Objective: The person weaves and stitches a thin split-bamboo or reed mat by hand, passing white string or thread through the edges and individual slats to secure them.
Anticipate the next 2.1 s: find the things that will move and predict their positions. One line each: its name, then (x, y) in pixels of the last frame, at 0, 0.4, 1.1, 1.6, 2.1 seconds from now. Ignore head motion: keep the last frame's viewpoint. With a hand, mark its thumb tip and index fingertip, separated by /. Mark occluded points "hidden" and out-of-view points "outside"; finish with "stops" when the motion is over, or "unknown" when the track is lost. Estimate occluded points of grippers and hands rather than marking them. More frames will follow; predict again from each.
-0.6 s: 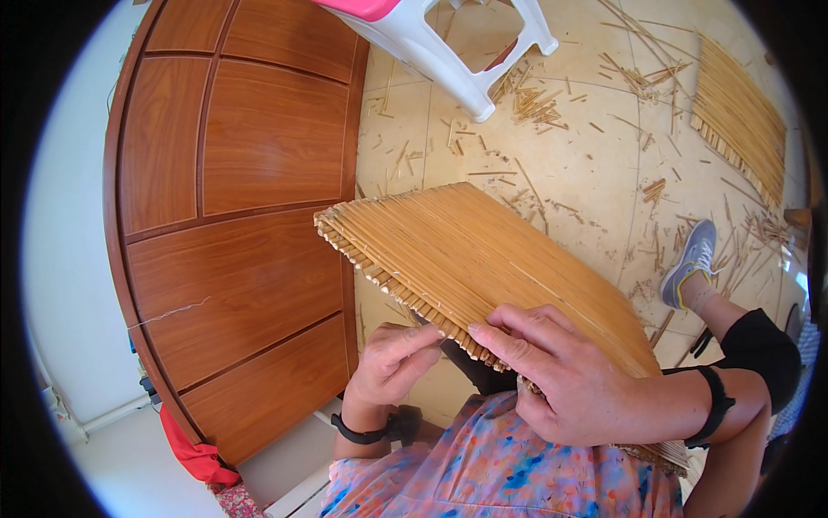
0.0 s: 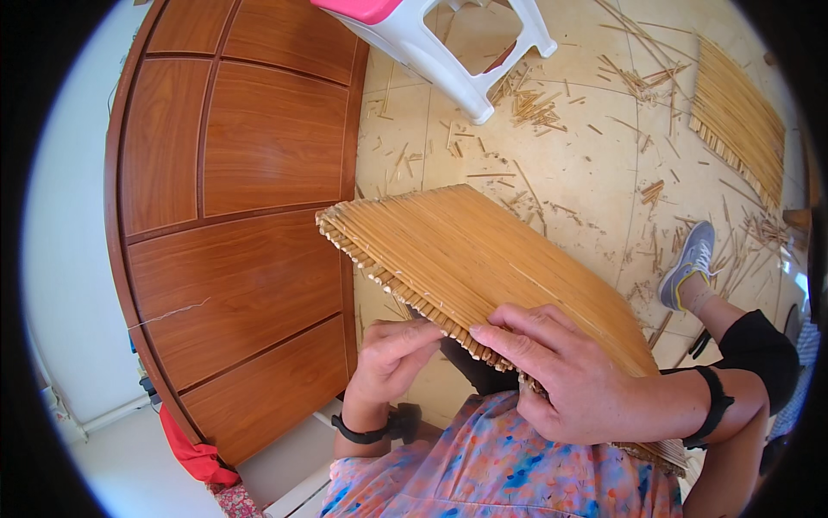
left hand: (435, 347)/(442, 333) (443, 341)/(448, 328) (447, 334)/(459, 314) (452, 326)/(460, 311) (455, 324)/(458, 314)
right hand: (527, 389)/(482, 325) (529, 389)/(486, 325) (540, 375)/(489, 315) (541, 372)/(490, 310) unknown

